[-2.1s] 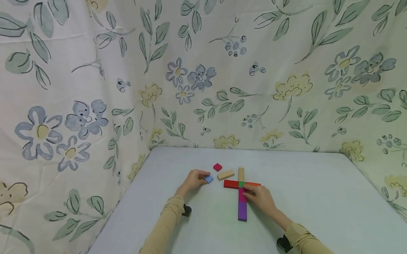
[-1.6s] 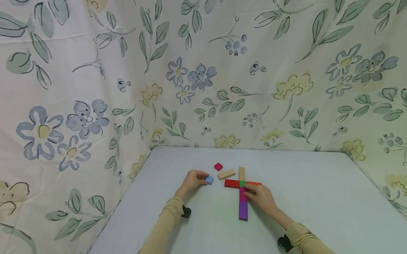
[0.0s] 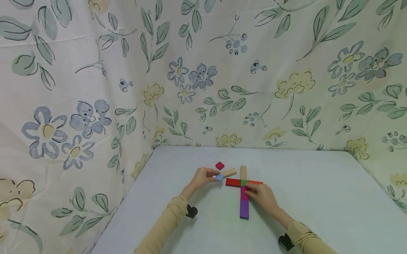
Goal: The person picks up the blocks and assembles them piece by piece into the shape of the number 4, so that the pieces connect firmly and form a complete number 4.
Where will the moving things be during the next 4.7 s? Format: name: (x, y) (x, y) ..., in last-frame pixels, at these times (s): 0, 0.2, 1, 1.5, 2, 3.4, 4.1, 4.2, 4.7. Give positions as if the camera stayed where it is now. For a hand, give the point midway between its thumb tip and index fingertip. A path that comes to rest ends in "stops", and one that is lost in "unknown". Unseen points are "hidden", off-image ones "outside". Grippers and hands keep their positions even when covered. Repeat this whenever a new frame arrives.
left hand: (218, 177) (219, 180) (220, 182) (221, 180) (221, 180) (222, 180) (222, 177) (221, 174) (223, 164)

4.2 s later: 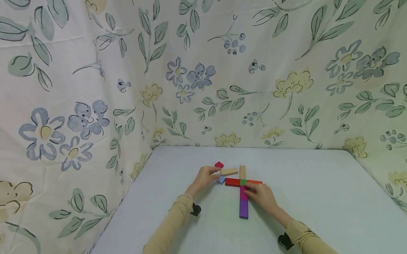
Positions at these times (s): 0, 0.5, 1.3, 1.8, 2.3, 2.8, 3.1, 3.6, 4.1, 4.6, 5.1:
long natural wood block: (229, 171) (229, 171) (231, 171) (229, 170) (226, 160) (222, 147) (224, 152) (225, 159) (226, 162) (227, 165) (228, 168)
left hand: (221, 174) (222, 164) (228, 173) (227, 172) (224, 161) (220, 149) (221, 154) (224, 161) (225, 165) (226, 168) (227, 170)

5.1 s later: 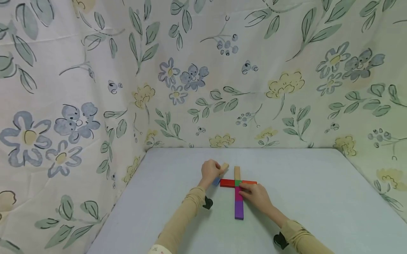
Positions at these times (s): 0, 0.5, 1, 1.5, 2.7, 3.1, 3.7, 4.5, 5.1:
left hand: (221, 171) (222, 173) (222, 174) (222, 175) (222, 175) (220, 168) (213, 152) (212, 169) (213, 169)

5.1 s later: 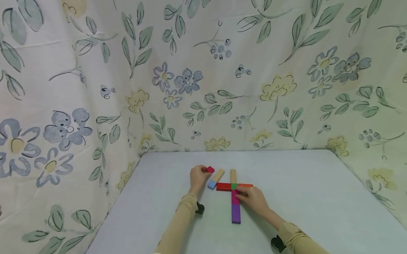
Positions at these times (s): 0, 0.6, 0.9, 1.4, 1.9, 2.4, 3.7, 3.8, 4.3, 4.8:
small crimson block: (211, 170) (210, 169) (209, 168) (210, 160) (211, 151) (217, 154) (223, 165) stops
left hand: (209, 172) (208, 171) (207, 169) (207, 160) (209, 151) (215, 153) (222, 164) stops

